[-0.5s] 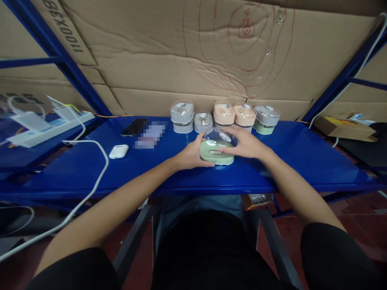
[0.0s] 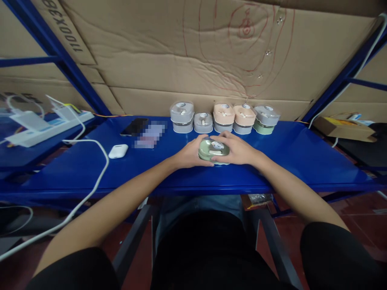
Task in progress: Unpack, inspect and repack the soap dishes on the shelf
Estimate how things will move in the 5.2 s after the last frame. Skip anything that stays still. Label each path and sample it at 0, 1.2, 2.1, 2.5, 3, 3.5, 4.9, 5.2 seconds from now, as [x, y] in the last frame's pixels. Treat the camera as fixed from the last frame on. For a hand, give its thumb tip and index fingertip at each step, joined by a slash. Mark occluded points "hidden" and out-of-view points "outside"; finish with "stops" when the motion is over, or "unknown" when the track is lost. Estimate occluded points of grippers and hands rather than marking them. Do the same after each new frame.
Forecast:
green soap dish: [215, 153] [192, 147] [185, 141] [178, 145] stops
clear lid of green soap dish: [214, 147] [192, 142] [186, 138] [178, 140] stops
gray soap dish tray: [203, 124] [203, 124] [209, 139] [217, 143] [222, 151] [222, 154] [217, 137] [222, 154]
clear lid of gray soap dish: [203, 119] [203, 119] [209, 133] [217, 138] [221, 145] [236, 130] [237, 133] [233, 134]
cream soap dish base: [203, 131] [203, 131] [209, 151] [218, 151] [223, 160] [223, 163] stops
left hand: [214, 166]/[211, 137] [190, 159]/[189, 136] [199, 141]/[197, 134] [205, 146]/[204, 147] [209, 154]/[207, 149] [216, 168]/[221, 151] [211, 152]/[212, 142] [216, 165]/[217, 157]
right hand: [211, 161]/[207, 139] [212, 137]/[209, 130] [201, 137]/[211, 127] [218, 152]/[219, 138] [223, 163]/[212, 138] [233, 142]/[232, 129] [230, 146]/[226, 133] [231, 145]/[228, 131]

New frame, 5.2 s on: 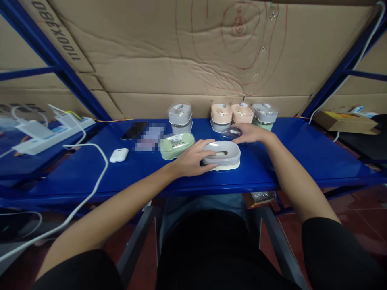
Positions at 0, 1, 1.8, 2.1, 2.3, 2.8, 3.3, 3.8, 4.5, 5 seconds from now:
green soap dish: [177, 146] [177, 146] [177, 146] [177, 146] [177, 146] [180, 146] [188, 147] [206, 147] [209, 149] [212, 145]
clear lid of green soap dish: [177, 141] [177, 141] [177, 141] [177, 141] [177, 141] [180, 141] [188, 142] [206, 142] hidden hidden
gray soap dish tray: [221, 153] [220, 155] [219, 151] [219, 151] [220, 151] [220, 147] [221, 144] [214, 130] [209, 134] [210, 132]
clear lid of gray soap dish: [232, 133] [224, 138] [218, 145] [218, 145] [219, 145] [219, 142] [220, 139] [214, 125] [209, 127] [209, 125]
cream soap dish base: [222, 164] [222, 164] [219, 160] [219, 161] [219, 160] [219, 156] [219, 152] [210, 137] [208, 145] [211, 143]
left hand: [215, 165]/[217, 156] [215, 169]/[212, 133] [213, 163]/[208, 130] [213, 163]/[209, 130] [214, 163]/[211, 132] [185, 132]/[172, 132] [196, 142]/[180, 132] [210, 156]/[198, 131] [214, 151]/[200, 119] [218, 150]/[215, 125]
right hand: [230, 144]/[226, 130] [230, 154]/[217, 133] [221, 161]/[209, 139] stops

